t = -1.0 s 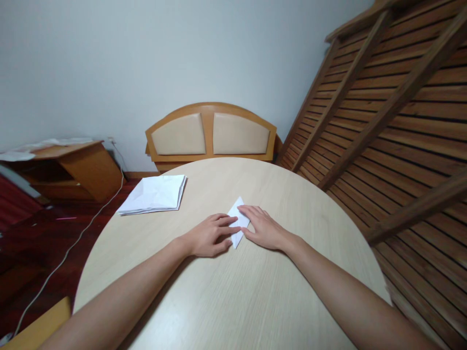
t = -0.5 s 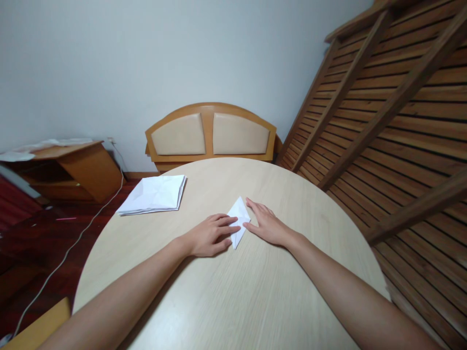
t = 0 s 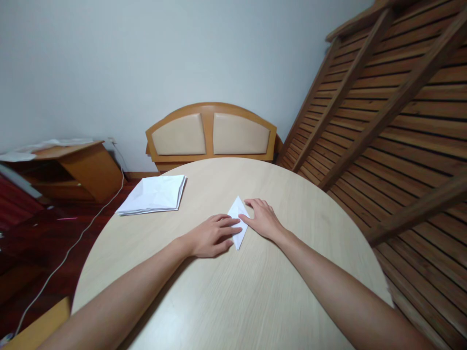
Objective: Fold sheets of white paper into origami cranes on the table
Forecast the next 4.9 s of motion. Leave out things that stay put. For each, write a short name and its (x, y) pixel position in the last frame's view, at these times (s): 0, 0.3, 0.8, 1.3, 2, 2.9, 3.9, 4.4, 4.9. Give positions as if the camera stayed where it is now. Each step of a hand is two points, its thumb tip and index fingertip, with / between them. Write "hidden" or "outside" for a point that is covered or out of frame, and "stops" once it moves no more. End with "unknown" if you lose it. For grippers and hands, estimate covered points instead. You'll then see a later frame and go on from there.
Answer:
white paper origami crane in progress: (238, 222) (237, 222) (237, 224) (237, 224) (236, 224) (238, 230) (237, 236) (235, 239) (239, 241)
left hand: (232, 244)/(245, 232) (232, 245)/(243, 232) (233, 241)/(240, 219) (235, 232)/(234, 209) (222, 228)/(231, 212) (227, 220)/(232, 216) (228, 217)/(230, 213) (227, 216)/(223, 218) (231, 219)/(231, 220)
right hand: (241, 215)/(243, 203) (247, 215)/(248, 204) (239, 220)/(234, 214) (244, 224)/(235, 217) (248, 222)/(246, 222) (243, 217)/(238, 211) (239, 217)/(245, 224) (236, 219)/(237, 220) (237, 214)/(242, 221)

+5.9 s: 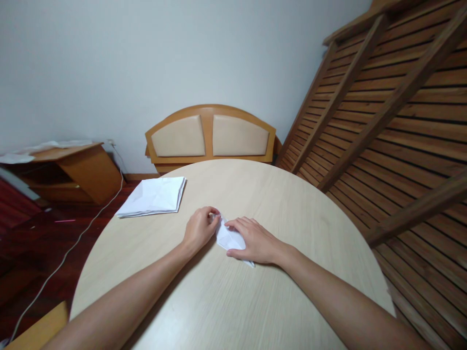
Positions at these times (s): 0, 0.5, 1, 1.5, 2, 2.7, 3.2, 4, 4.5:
white paper origami crane in progress: (230, 238) (234, 220) (228, 221) (233, 219) (234, 221) (231, 220) (230, 217) (236, 223) (237, 232)
left hand: (218, 216)/(219, 213) (230, 231)/(236, 218) (224, 230)/(221, 215) (230, 234)/(234, 218) (231, 230)/(235, 227) (224, 225)/(233, 224) (227, 234)/(226, 217) (232, 232)/(234, 219) (234, 235)/(241, 230)
right hand: (230, 255)/(225, 228) (243, 231)/(230, 227) (233, 245)/(232, 219) (235, 246)/(233, 217) (239, 227)/(235, 228) (235, 234)/(228, 224) (233, 243)/(232, 218) (237, 245)/(235, 237) (249, 233)/(235, 233)

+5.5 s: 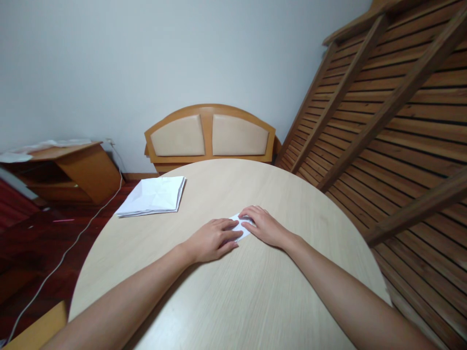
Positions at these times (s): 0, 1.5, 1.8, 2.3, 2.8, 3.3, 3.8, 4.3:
left hand: (237, 246)/(244, 236) (230, 234)/(235, 232) (231, 234)/(236, 233) (232, 236)/(233, 233) (228, 233)/(234, 226) (223, 226)/(229, 224) (225, 224)/(228, 225) (230, 227)/(228, 222)
right hand: (242, 223)/(240, 219) (247, 228)/(237, 227) (242, 230)/(237, 228) (248, 231)/(240, 228) (246, 221)/(242, 224) (244, 234)/(236, 223) (244, 223)/(236, 221) (244, 222)/(237, 221)

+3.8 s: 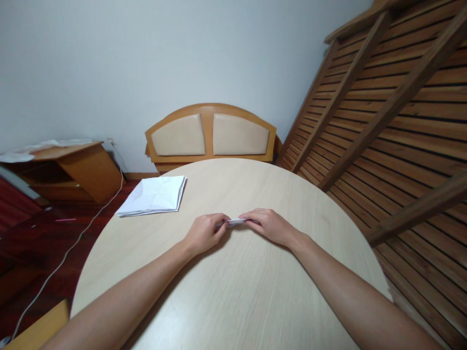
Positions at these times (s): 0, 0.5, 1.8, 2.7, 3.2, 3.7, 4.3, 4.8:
left hand: (226, 224)/(230, 224) (231, 227)/(229, 221) (235, 239)/(244, 228) (228, 227)/(233, 226) (229, 232)/(238, 228) (233, 237)/(242, 232) (233, 236)/(239, 228) (231, 238)/(233, 221)
right hand: (245, 223)/(237, 221) (246, 222)/(238, 221) (249, 217)/(247, 216) (241, 226)/(238, 229) (243, 225)/(236, 225) (243, 225)/(236, 215) (240, 230)/(232, 226) (241, 231)/(234, 224)

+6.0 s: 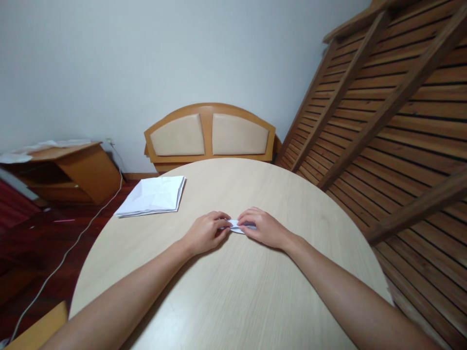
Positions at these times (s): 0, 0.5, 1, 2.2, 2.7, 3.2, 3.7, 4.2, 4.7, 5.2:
white paper origami crane in progress: (235, 226) (236, 232) (236, 232) (240, 231) (240, 227) (239, 227) (241, 223) (236, 219) (235, 222) (236, 215)
left hand: (229, 229)/(233, 227) (232, 231)/(233, 230) (230, 231)/(233, 231) (232, 233)/(232, 238) (230, 230)/(231, 234) (231, 230)/(230, 233) (228, 226)/(236, 226) (233, 217)/(226, 209) (237, 217)/(231, 221) (235, 218)/(235, 220)
right hand: (241, 227)/(236, 228) (238, 229)/(233, 226) (238, 231)/(232, 228) (238, 222)/(238, 226) (239, 219)/(244, 220) (239, 220)/(237, 226) (239, 216)/(239, 224) (237, 219)/(239, 207) (236, 220)/(244, 212) (238, 218)/(243, 213)

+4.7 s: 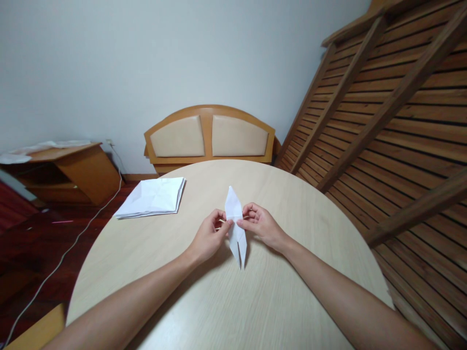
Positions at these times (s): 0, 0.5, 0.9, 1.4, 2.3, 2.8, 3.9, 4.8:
white paper origami crane in progress: (235, 225) (236, 218) (234, 221) (239, 222) (236, 220) (236, 220) (234, 215) (239, 216)
right hand: (236, 223)/(244, 215) (237, 221)/(243, 215) (236, 223)/(239, 209) (236, 220)/(239, 215) (242, 222)/(238, 224) (238, 222)/(238, 211) (238, 222)/(233, 220) (240, 218)/(240, 207)

